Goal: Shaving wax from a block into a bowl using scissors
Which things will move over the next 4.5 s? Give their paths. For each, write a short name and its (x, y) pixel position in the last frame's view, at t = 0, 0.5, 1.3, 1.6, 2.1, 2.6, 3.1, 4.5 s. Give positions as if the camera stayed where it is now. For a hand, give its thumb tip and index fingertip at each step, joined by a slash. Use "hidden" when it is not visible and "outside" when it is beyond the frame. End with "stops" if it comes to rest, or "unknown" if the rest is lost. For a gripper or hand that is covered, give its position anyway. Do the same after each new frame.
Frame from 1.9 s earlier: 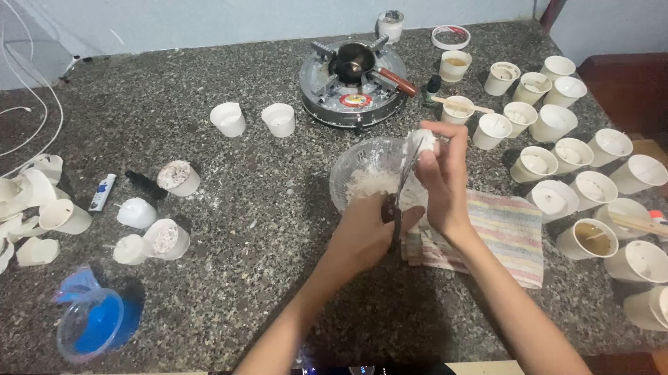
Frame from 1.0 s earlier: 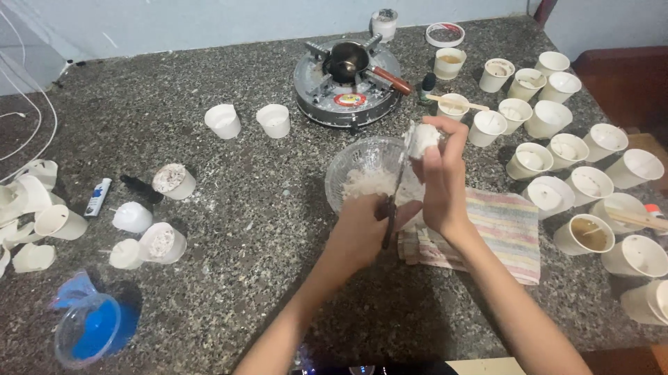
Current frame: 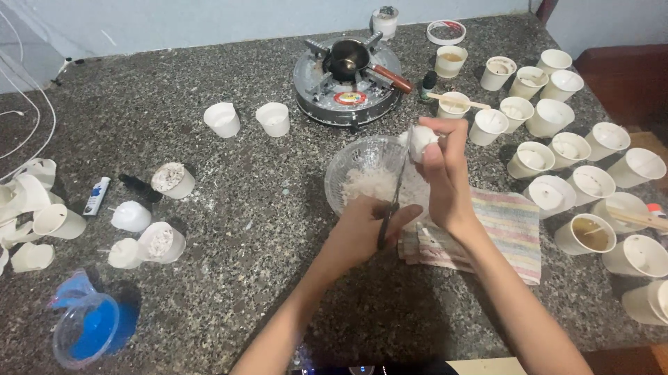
left hand: (417, 203)/(397, 240) (405, 212)/(388, 222) (416, 198)/(400, 234) (420, 207)/(394, 233) (416, 204)/(391, 241) (428, 207)/(408, 245) (413, 200)/(387, 237) (420, 202)/(401, 241)
right hand: (434, 145)/(425, 123) (431, 143)/(420, 126) (442, 142)/(429, 119) (419, 146)/(414, 128) (426, 138)/(416, 127) (437, 138)/(429, 125) (416, 149)/(408, 133) (440, 137)/(427, 117)

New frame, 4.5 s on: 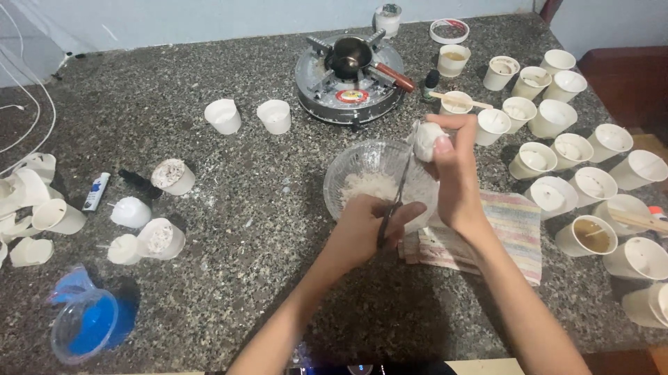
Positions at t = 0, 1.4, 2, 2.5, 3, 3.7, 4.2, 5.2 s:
white wax block: (429, 141) (417, 143) (427, 144) (431, 141) (431, 144) (417, 152) (434, 141) (445, 140)
left hand: (422, 201)/(402, 241) (405, 210)/(391, 203) (400, 215)/(385, 226) (406, 209)/(394, 216) (397, 213)/(386, 219) (398, 210)/(385, 212) (416, 201)/(401, 229) (417, 207)/(397, 235)
right hand: (443, 136)/(430, 116) (439, 134)/(414, 120) (445, 132)/(428, 126) (459, 130)/(433, 123) (456, 133)/(436, 125) (427, 145)/(414, 137) (460, 134)/(439, 122) (475, 127)/(445, 121)

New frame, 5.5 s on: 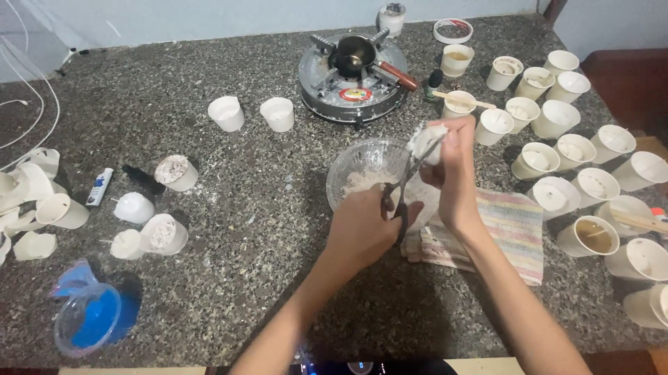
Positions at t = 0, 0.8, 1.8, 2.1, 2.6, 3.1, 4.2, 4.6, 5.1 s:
black-handled scissors: (403, 182) (404, 188) (404, 194) (405, 192) (400, 196) (407, 189) (402, 185) stops
left hand: (418, 202)/(391, 212) (421, 198)/(405, 230) (423, 204)/(397, 237) (430, 204)/(416, 244) (426, 204)/(402, 235) (428, 204)/(401, 235) (397, 213)/(383, 215) (417, 201)/(388, 221) (400, 215)/(385, 212)
right hand: (454, 130)/(435, 125) (465, 132)/(443, 122) (449, 142)/(432, 129) (453, 144)/(437, 126) (439, 151)/(434, 133) (471, 134)/(452, 110) (471, 131)/(441, 126) (473, 132)/(445, 123) (452, 141)/(433, 134)

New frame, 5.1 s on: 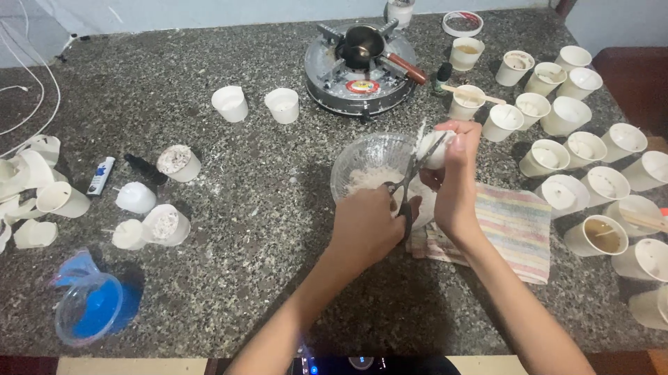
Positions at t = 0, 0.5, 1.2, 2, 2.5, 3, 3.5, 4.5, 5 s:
black-handled scissors: (406, 181) (410, 181) (411, 186) (407, 185) (401, 178) (398, 180) (393, 173) (387, 174) (360, 174)
white wax block: (434, 149) (448, 143) (457, 139) (462, 130) (437, 145) (442, 140) (426, 150) (429, 136) (416, 148)
left hand: (405, 212)/(389, 209) (415, 200)/(395, 220) (402, 210)/(388, 217) (409, 207)/(393, 225) (400, 214)/(383, 216) (385, 205)/(377, 210) (389, 202)/(377, 207) (391, 193)/(374, 205) (364, 205)/(352, 221)
right hand: (463, 137)/(442, 131) (477, 133)/(458, 123) (487, 129)/(469, 118) (497, 119)/(470, 107) (458, 134)/(445, 127) (465, 133)/(452, 123) (431, 143)/(427, 138) (427, 133)/(438, 119) (410, 151)/(422, 134)

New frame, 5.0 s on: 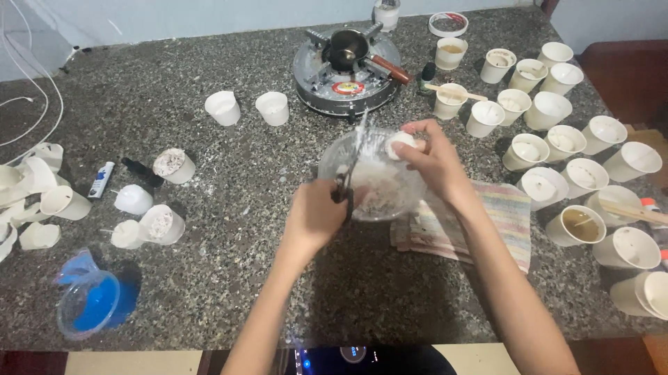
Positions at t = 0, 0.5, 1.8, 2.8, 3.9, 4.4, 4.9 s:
black-handled scissors: (349, 172) (369, 152) (366, 168) (367, 169) (368, 171) (371, 182) (378, 185)
white wax block: (400, 145) (412, 132) (403, 137) (397, 143) (405, 138) (408, 136) (415, 135)
left hand: (352, 202)/(342, 218) (363, 174)/(349, 178) (374, 185)/(346, 194) (367, 199)/(356, 205) (366, 198)/(349, 208) (387, 195)/(360, 227) (394, 196)/(366, 232)
right hand: (393, 147)/(406, 131) (417, 125)/(408, 128) (406, 136)/(402, 138) (394, 142)/(392, 147) (400, 140)/(403, 140) (405, 136)/(408, 137) (408, 138)/(416, 137)

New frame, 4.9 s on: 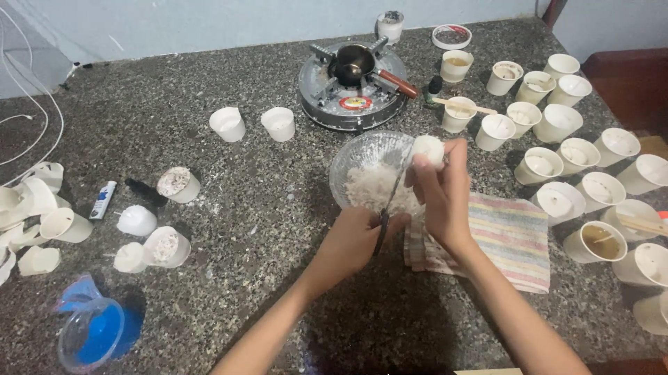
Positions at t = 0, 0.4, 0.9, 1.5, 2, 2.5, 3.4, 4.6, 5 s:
white wax block: (428, 152) (424, 151) (411, 159) (420, 153) (412, 162) (417, 158) (416, 160) (409, 164) (418, 160)
left hand: (406, 213)/(378, 251) (401, 211)/(381, 246) (388, 216)/(379, 229) (398, 215)/(387, 248) (391, 219)/(375, 246) (405, 213)/(400, 257) (410, 211)/(395, 253) (399, 219)/(395, 253) (399, 229)/(377, 255)
right hand: (421, 155)/(429, 154) (419, 151)/(425, 148) (420, 157)/(414, 163) (429, 154)/(426, 160) (414, 162)/(414, 171) (421, 159)/(422, 168) (413, 159)/(415, 166) (409, 165)/(412, 170) (414, 160)/(416, 168)

